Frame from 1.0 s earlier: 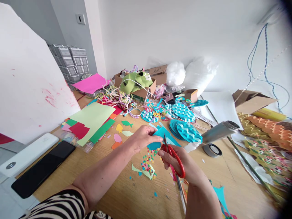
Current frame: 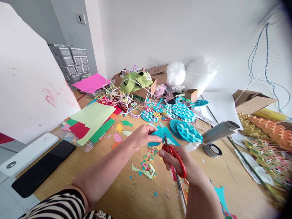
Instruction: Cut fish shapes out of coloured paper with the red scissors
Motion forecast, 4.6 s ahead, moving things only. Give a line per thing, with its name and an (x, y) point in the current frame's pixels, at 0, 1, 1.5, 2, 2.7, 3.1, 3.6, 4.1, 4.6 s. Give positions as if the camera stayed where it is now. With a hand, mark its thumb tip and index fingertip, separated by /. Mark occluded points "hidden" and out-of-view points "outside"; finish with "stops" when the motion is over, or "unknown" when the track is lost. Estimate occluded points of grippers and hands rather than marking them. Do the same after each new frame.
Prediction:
left hand: (164, 140)/(161, 140) (163, 138)/(160, 140) (162, 135)/(162, 138) (165, 136)/(164, 138) (163, 134)/(161, 136) stops
right hand: (157, 151)/(166, 162) (156, 154)/(167, 164) (157, 150)/(167, 162) (156, 147)/(165, 160) (158, 148)/(164, 163) (163, 147)/(164, 162) stops

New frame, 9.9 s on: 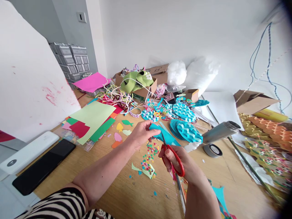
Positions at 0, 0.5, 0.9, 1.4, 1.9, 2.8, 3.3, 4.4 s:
turquoise paper piece: (162, 133) (162, 132) (163, 137) (163, 136) (163, 138) stops
left hand: (162, 131)/(158, 129) (160, 130)/(156, 127) (164, 136)/(160, 135) (164, 134)/(160, 137) (165, 136)/(160, 138) stops
right hand: (163, 149)/(165, 165) (165, 147)/(159, 156) (169, 146)/(160, 155) (168, 149)/(162, 160) (168, 151)/(164, 163) (164, 151)/(166, 166) (165, 149)/(162, 160) (165, 148)/(161, 159)

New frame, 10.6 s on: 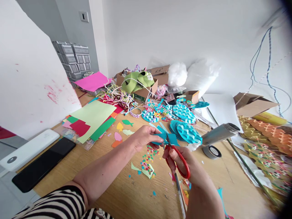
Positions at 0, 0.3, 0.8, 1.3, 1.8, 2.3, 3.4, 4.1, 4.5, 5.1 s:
red scissors: (173, 153) (173, 151) (170, 150) (168, 148) (167, 148) (167, 149) (168, 151) (170, 154) stops
turquoise paper piece: (164, 137) (164, 136) (161, 130) (160, 129) (159, 128) (159, 128) (159, 129) (159, 129) stops
left hand: (166, 141)/(163, 139) (166, 140)/(163, 139) (162, 132)/(158, 131) (165, 133)/(160, 137) (164, 132)/(155, 136) (164, 133)/(156, 136) (162, 134)/(157, 137) (161, 132)/(155, 136) (163, 137)/(156, 140) (163, 138)/(156, 140)
right hand: (167, 149)/(167, 161) (168, 147)/(168, 160) (165, 143)/(160, 155) (164, 141)/(159, 154) (163, 142)/(157, 153) (164, 142)/(157, 152) (165, 147)/(163, 163) (165, 152)/(166, 166) stops

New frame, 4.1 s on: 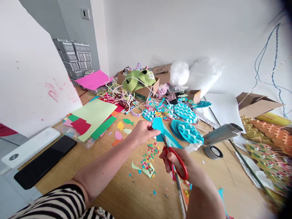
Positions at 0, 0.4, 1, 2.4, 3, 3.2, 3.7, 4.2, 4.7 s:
left hand: (162, 132)/(156, 136) (164, 136)/(157, 139) (165, 137)/(157, 139) (164, 138)/(159, 139) (165, 137)/(162, 137) (167, 139)/(164, 139) stops

